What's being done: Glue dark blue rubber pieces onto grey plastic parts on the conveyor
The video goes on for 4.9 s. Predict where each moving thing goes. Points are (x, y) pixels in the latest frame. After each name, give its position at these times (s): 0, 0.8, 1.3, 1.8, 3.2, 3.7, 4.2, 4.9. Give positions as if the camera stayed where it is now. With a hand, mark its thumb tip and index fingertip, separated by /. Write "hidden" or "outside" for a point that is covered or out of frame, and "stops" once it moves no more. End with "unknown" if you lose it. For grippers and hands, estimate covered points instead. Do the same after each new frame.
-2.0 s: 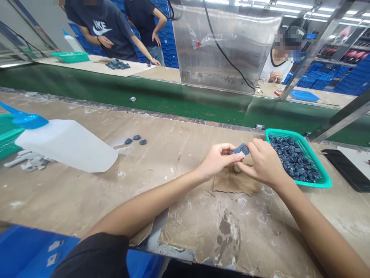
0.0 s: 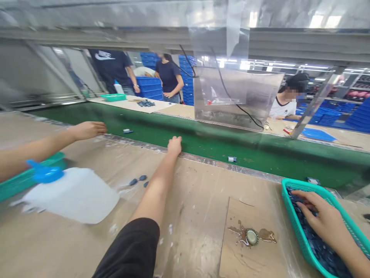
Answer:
grey plastic part with blue top: hidden (234, 182) (240, 193) (240, 202) (251, 211) (215, 164) stops
grey plastic part with blue top: (127, 131) (127, 131) (127, 131) (127, 131) (127, 131) (127, 131) (177, 147) (236, 242)
dark blue rubber piece: hidden (260, 219) (261, 237) (256, 240) (258, 211) (219, 164) stops
left hand: (186, 139)/(184, 136) (237, 185)/(235, 181) (243, 204)/(242, 191) (246, 214)/(243, 203) (252, 212)/(249, 201) (201, 147)/(197, 138) (180, 145)/(183, 144) (245, 202)/(251, 194)
right hand: (297, 201)/(291, 195) (263, 221)/(257, 215) (265, 235)/(266, 233) (261, 238)/(265, 237) (263, 220)/(267, 217) unknown

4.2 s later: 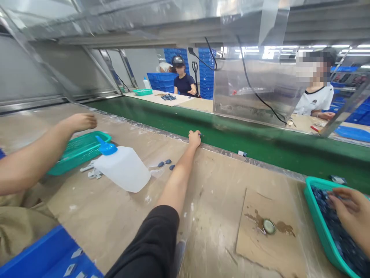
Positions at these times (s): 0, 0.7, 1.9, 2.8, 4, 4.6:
grey plastic part with blue top: (199, 134) (263, 191) (269, 211) (262, 156) (361, 189) (361, 189)
grey plastic part with blue top: hidden (162, 133) (162, 133) (162, 133) hidden (197, 137)
dark blue rubber piece: hidden (280, 224) (281, 217) (257, 154) (267, 158) (267, 158)
left hand: (200, 135)/(202, 133) (266, 192)/(272, 185) (274, 215)/(272, 210) (243, 150)/(246, 146) (189, 132)/(188, 122) (201, 137)/(196, 129)
right hand: (328, 194)/(330, 193) (281, 218)/(271, 217) (279, 218)/(299, 221) (344, 208)/(329, 200) (332, 208)/(326, 204) (330, 208)/(322, 202)

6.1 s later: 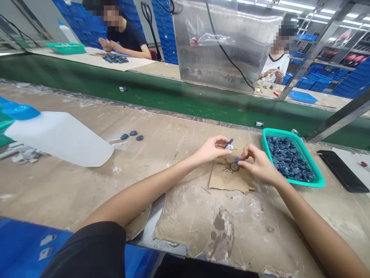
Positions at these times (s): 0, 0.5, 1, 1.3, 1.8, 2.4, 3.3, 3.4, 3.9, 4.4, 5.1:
grey plastic part with blue top: (230, 144) (235, 152) (232, 153) (235, 155) (222, 104) (220, 98) stops
grey plastic part with blue top: (123, 89) (123, 89) (123, 89) (123, 89) (123, 89) (123, 89) hidden hidden hidden (210, 123) (215, 159)
dark blue rubber piece: (237, 160) (242, 153) (239, 154) (239, 153) (225, 103) (223, 98) stops
left hand: (233, 154)/(231, 144) (234, 159)/(233, 154) (234, 157)/(231, 154) (236, 159)/(231, 158) (213, 116)/(214, 114) (171, 110)/(169, 102) (171, 108)/(173, 95) (173, 107)/(178, 96) (174, 101)/(174, 99) (202, 133)/(212, 132) (219, 163)/(219, 151)
right hand: (239, 161)/(247, 158) (242, 154)/(256, 152) (241, 156)/(255, 157) (237, 159)/(252, 163) (273, 148)/(270, 146) (279, 148)/(273, 150) (276, 149)/(274, 146) (275, 149)/(273, 147) (276, 150)/(272, 146) (277, 142)/(272, 142) (238, 166)/(239, 166)

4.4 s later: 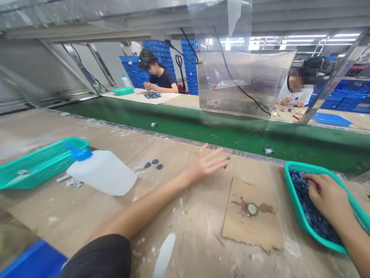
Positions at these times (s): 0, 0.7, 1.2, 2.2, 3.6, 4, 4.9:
grey plastic part with blue top: (227, 160) (232, 211) (233, 206) (241, 214) (283, 155) stops
grey plastic part with blue top: (154, 124) (154, 124) (154, 124) (154, 124) (194, 132) (222, 159) (264, 196)
dark blue rubber piece: hidden (255, 209) (257, 203) (249, 209) (252, 152) stops
left hand: (219, 165)/(229, 164) (237, 207)/(237, 190) (236, 202)/(240, 195) (249, 220)/(245, 209) (198, 135)/(199, 130) (222, 148)/(227, 146) (234, 167)/(239, 160)
right hand: (309, 180)/(302, 178) (260, 210)/(261, 210) (257, 206)/(265, 205) (247, 215)/(267, 225) (303, 189)/(299, 184) (304, 186)/(299, 183) (315, 217)/(309, 190)

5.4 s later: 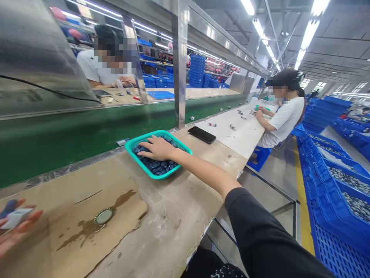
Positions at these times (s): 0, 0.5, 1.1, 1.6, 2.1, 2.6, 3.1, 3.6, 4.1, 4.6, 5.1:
grey plastic part with blue top: outside outside outside outside outside (14, 220) (39, 218) (48, 224) (56, 230) (40, 177) (43, 172)
dark blue rubber piece: hidden hidden hidden hidden (137, 155) (112, 209) (96, 191) (88, 200) (98, 207) (53, 173) (55, 168)
right hand: (139, 155)/(139, 144) (170, 184)/(174, 177) (169, 182)/(175, 176) (176, 154)/(167, 156) (126, 164)/(128, 157) (101, 214)/(95, 223) (73, 205)/(96, 183) (51, 222)/(89, 198) (37, 236)/(61, 214) (138, 153)/(132, 149) (163, 150)/(160, 150)

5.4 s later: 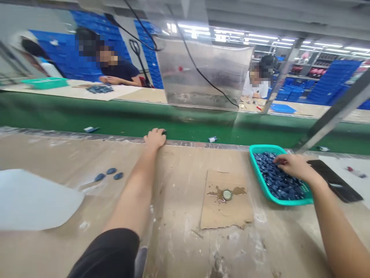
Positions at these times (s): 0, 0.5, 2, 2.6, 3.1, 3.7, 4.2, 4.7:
grey plastic part with blue top: (164, 132) (196, 149) hidden (221, 160) (216, 144) stops
grey plastic part with blue top: (90, 129) (90, 129) (90, 129) (90, 129) (90, 129) (156, 134) (203, 154) (194, 187)
dark blue rubber piece: hidden (250, 175) (228, 202) (223, 158) (208, 139) stops
dark blue rubber piece: hidden hidden hidden hidden hidden (268, 158) (238, 181) (228, 195)
left hand: (164, 137)/(166, 133) (198, 144)/(198, 140) (230, 189)/(229, 180) (217, 158)/(221, 152) (181, 137)/(177, 125) (163, 136)/(160, 129) (207, 146)/(208, 141) (219, 165)/(219, 159)
right hand: (281, 166)/(274, 165) (250, 170)/(251, 166) (234, 185)/(237, 176) (255, 165)/(250, 160) (265, 173)/(260, 169) (270, 160)/(269, 156) (237, 183)/(233, 180) (233, 194)/(228, 196)

